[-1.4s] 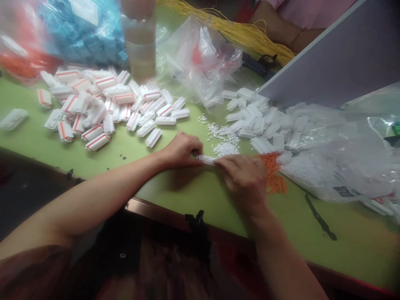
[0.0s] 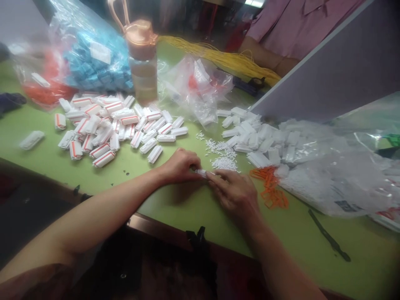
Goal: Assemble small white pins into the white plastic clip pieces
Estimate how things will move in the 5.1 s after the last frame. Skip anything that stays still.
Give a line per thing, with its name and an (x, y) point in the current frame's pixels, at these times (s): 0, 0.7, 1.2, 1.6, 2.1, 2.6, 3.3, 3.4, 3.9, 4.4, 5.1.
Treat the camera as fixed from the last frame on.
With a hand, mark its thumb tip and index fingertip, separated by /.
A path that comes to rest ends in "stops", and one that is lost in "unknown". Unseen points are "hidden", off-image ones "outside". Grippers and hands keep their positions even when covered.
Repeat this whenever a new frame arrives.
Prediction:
white plastic clip piece: (201, 173) (205, 175) (193, 164) (184, 155) (173, 144) stops
white plastic clip piece: hidden hidden hidden hidden (232, 139) (224, 172) (223, 176) (224, 176) (218, 178) (217, 177) (208, 176)
left hand: (205, 178)/(196, 172) (204, 176)/(202, 172) (167, 144)/(164, 146) (221, 136)/(221, 133) (226, 142)/(240, 128) (216, 179)/(217, 164) (215, 178)/(217, 173) (214, 178)/(219, 175) (216, 178)/(218, 163) (216, 189)/(212, 164) (209, 182)/(207, 175)
right hand: (212, 181)/(207, 173) (212, 180)/(207, 172) (211, 179)/(206, 170) (209, 179)/(204, 173) (225, 172)/(219, 165) (225, 179)/(225, 168) (227, 182)/(228, 175) (228, 182)/(232, 168) (217, 186)/(214, 179) (220, 183)/(219, 173) (245, 171)/(241, 172)

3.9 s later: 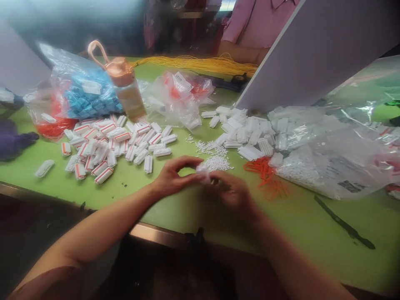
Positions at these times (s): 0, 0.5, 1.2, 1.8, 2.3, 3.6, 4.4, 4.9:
left hand: (202, 178)/(202, 164) (204, 188)/(198, 165) (201, 182)/(200, 176) (201, 181)/(198, 175) (200, 180)/(201, 176) stops
right hand: (206, 185)/(203, 179) (209, 182)/(208, 172) (238, 166)/(236, 168) (237, 165)/(237, 167) (211, 175)/(211, 178) (231, 169)/(232, 171) (210, 175)/(211, 178) (209, 176)/(209, 177)

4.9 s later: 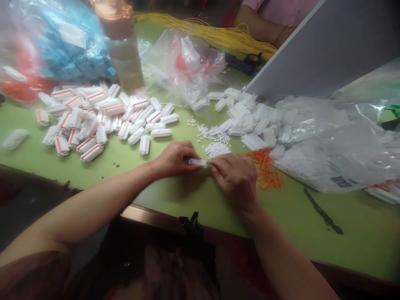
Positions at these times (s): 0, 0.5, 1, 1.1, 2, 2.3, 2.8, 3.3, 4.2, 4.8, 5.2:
right hand: (210, 162)/(209, 162) (211, 162)/(207, 162) (232, 154)/(226, 155) (230, 154)/(229, 157) (232, 158)/(230, 159) (226, 159)/(225, 161) (212, 161)/(211, 164) (209, 164)/(205, 162) (213, 159)/(213, 162) (220, 159)/(218, 161) (220, 161)/(222, 160)

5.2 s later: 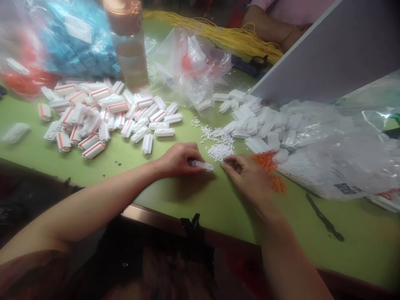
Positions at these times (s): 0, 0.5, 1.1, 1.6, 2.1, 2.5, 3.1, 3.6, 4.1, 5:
right hand: (223, 163)/(225, 162) (226, 163)/(223, 163) (220, 166)/(219, 166) (219, 164)/(220, 168) (210, 165)/(209, 167) (210, 170)/(207, 168) (220, 163)/(220, 166) (211, 164)/(212, 166) (210, 165)/(207, 164) (226, 161)/(219, 158)

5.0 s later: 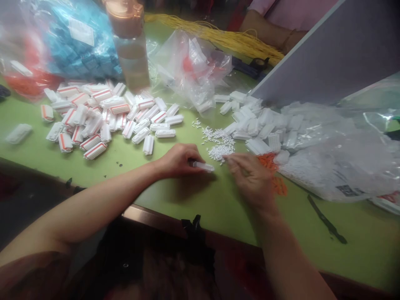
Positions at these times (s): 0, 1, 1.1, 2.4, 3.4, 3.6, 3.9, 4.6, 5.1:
right hand: (227, 163)/(220, 160) (211, 165)/(208, 166) (210, 165)/(208, 166) (226, 161)/(228, 164) (209, 167)/(206, 167) (212, 164)/(208, 165) (210, 164)/(207, 165) (237, 158)/(231, 160) (223, 160)/(223, 163)

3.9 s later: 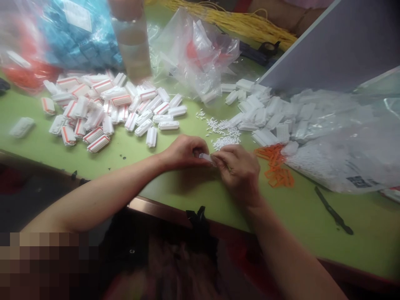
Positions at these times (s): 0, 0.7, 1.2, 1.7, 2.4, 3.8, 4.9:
right hand: (215, 155)/(211, 157) (243, 148)/(237, 151) (228, 152)/(228, 154) (216, 158)/(216, 160) (216, 162)/(211, 160) (214, 155)/(210, 156) (221, 149)/(222, 153)

